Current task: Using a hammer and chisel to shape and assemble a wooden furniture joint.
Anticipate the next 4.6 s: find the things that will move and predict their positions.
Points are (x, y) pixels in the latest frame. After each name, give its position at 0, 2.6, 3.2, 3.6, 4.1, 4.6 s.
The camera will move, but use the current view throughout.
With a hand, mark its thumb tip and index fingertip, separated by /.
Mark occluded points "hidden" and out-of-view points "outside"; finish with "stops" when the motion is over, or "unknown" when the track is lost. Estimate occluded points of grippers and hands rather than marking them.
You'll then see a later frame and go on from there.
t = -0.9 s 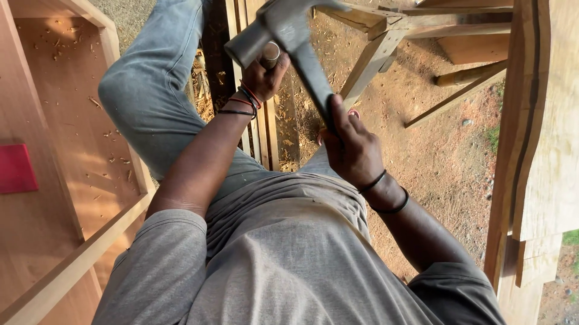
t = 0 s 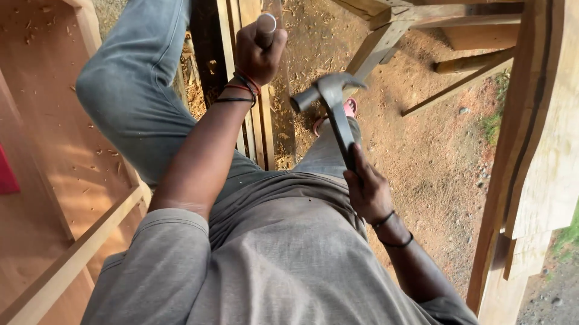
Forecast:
claw hammer with black handle: (341, 129) (348, 135) (294, 57) (512, 24) (328, 35) (298, 64)
wooden-handled chisel: (264, 32) hidden (263, 41) (262, 28) (263, 33) (261, 45)
right hand: (347, 173)/(357, 145) (354, 171)/(363, 145) (328, 115)/(329, 68) (433, 78)/(473, 23) (346, 110)/(361, 63) (323, 124)/(327, 79)

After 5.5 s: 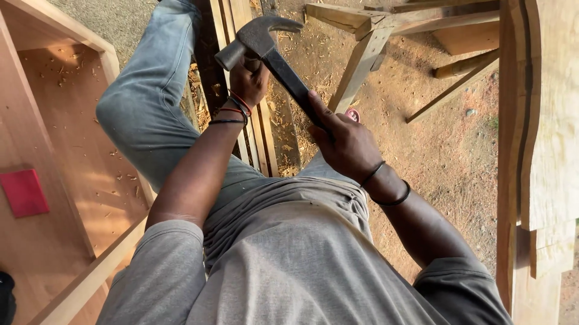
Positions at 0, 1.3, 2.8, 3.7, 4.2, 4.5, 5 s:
claw hammer with black handle: (286, 76) (342, 172) (345, 167) (302, 84) (289, 93) (315, 69) (294, 95)
wooden-handled chisel: (252, 65) (231, 44) hidden (253, 66) (257, 77) (257, 66) (256, 78)
left hand: (268, 60)/(266, 61) (247, 29)/(243, 52) unknown
right hand: (313, 133)/(315, 93) (352, 209)/(357, 182) (354, 199)/(359, 173) (328, 145)/(337, 101) (323, 143)/(321, 102) (325, 143)/(342, 103) (320, 153)/(323, 111)

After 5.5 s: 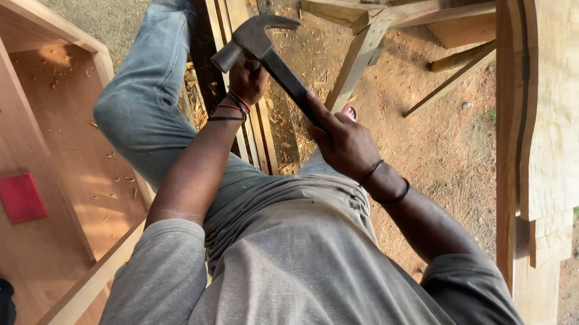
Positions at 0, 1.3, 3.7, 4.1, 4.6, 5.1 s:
claw hammer with black handle: (286, 78) (355, 165) (356, 156) (356, 148) (410, 22) (405, 8)
wooden-handled chisel: (252, 65) (242, 22) hidden (255, 46) (260, 34) (258, 35)
left hand: (270, 57)/(270, 48) (256, 11)/(254, 35) (297, 37)/(291, 49) (267, 33)/(265, 51) (278, 30)/(274, 40) (276, 28)/(271, 40)
right hand: (311, 133)/(312, 93) (364, 199)/(373, 183) (362, 186)/(371, 174) (365, 176)/(372, 162) (380, 70)/(391, 56) (412, 56)/(415, 30)

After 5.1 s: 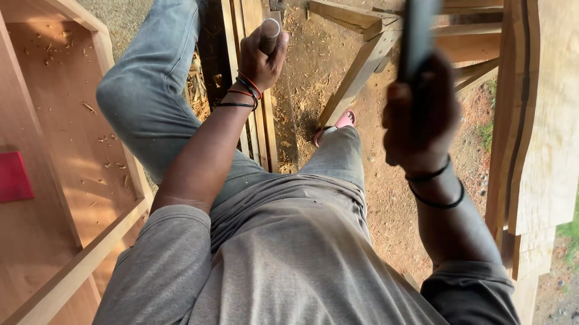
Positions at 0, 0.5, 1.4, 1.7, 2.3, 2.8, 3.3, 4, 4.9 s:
claw hammer with black handle: (418, 32) (315, 58) (386, 33) (304, 71) (343, 153) (342, 161) (343, 160) (343, 159) (344, 124)
wooden-handled chisel: (268, 38) (266, 41) (265, 49) (263, 52) (257, 56) (245, 4) (249, 17) (249, 21) (254, 29)
left hand: (287, 34)/(281, 44) (284, 41)/(280, 49) (284, 44)/(278, 51) (277, 53)/(271, 62) (271, 44)/(262, 59) outside/(258, 28) (265, 0)/(252, 27) (266, 7)/(263, 34) (271, 18)/(266, 24)
right hand: (421, 79)/(425, 54) (337, 114)/(350, 87) (353, 102)/(387, 69) (322, 125)/(332, 95) (348, 187)/(358, 171) (347, 191)/(357, 178) (348, 188)/(358, 176) (347, 188)/(357, 174) (349, 163)/(360, 145)

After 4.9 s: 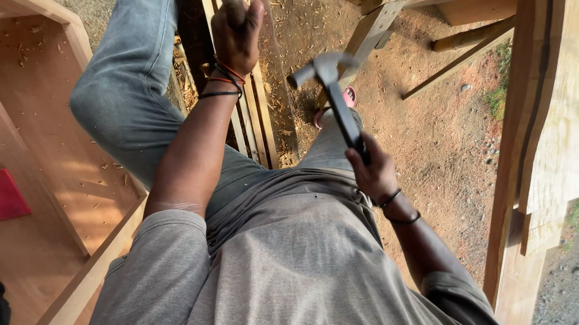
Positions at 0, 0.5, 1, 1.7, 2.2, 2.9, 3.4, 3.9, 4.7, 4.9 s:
claw hammer with black handle: (342, 111) (294, 57) (399, 37) (318, 59) (345, 77) (301, 93) (346, 161) (345, 157) stops
wooden-handled chisel: (236, 14) (246, 28) (251, 36) (252, 43) (253, 63) (253, 90) outside (224, 2) (233, 20) (233, 22)
left hand: (254, 1)/(249, 7) (272, 25)/(262, 42) (276, 33)/(266, 46) (273, 38)/(268, 47) (273, 42)/(266, 36) (271, 68)/(269, 60) outside/(247, 3) (238, 5)/(243, 15) (246, 6)/(247, 23) (247, 9)/(249, 30)
right hand: (349, 153)/(360, 132) (323, 117)/(339, 82) (354, 122)/(391, 85) (326, 125)/(348, 90) (329, 130)/(363, 95) (320, 141)/(331, 110) (352, 197)/(364, 178) (352, 190)/(362, 173) stops

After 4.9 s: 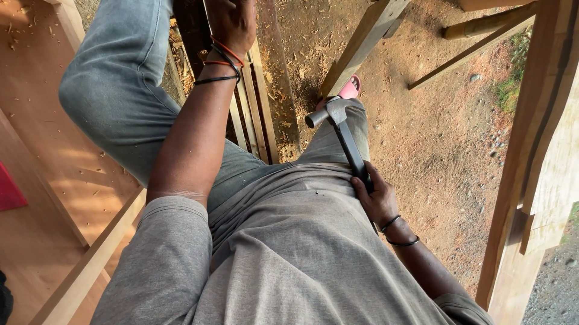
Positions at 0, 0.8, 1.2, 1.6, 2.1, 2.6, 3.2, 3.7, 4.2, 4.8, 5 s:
claw hammer with black handle: (349, 147) (350, 140) (366, 74) (307, 48) (428, 33) (331, 34) (310, 61) (301, 70) (342, 157) (343, 149) (344, 146)
wooden-handled chisel: (232, 3) (269, 6) (288, 7) (259, 14) (255, 20) (252, 20) (250, 28) (250, 38) outside (234, 1) (237, 3)
right hand: (354, 181)/(365, 162) (356, 177)/(367, 158) (365, 138)/(377, 106) (335, 110)/(355, 73) (363, 104)/(415, 63) (339, 116)/(367, 72) (325, 126)/(346, 85) (321, 129)/(332, 92) (352, 193)/(363, 172) (351, 184)/(361, 164) (351, 181)/(361, 161)

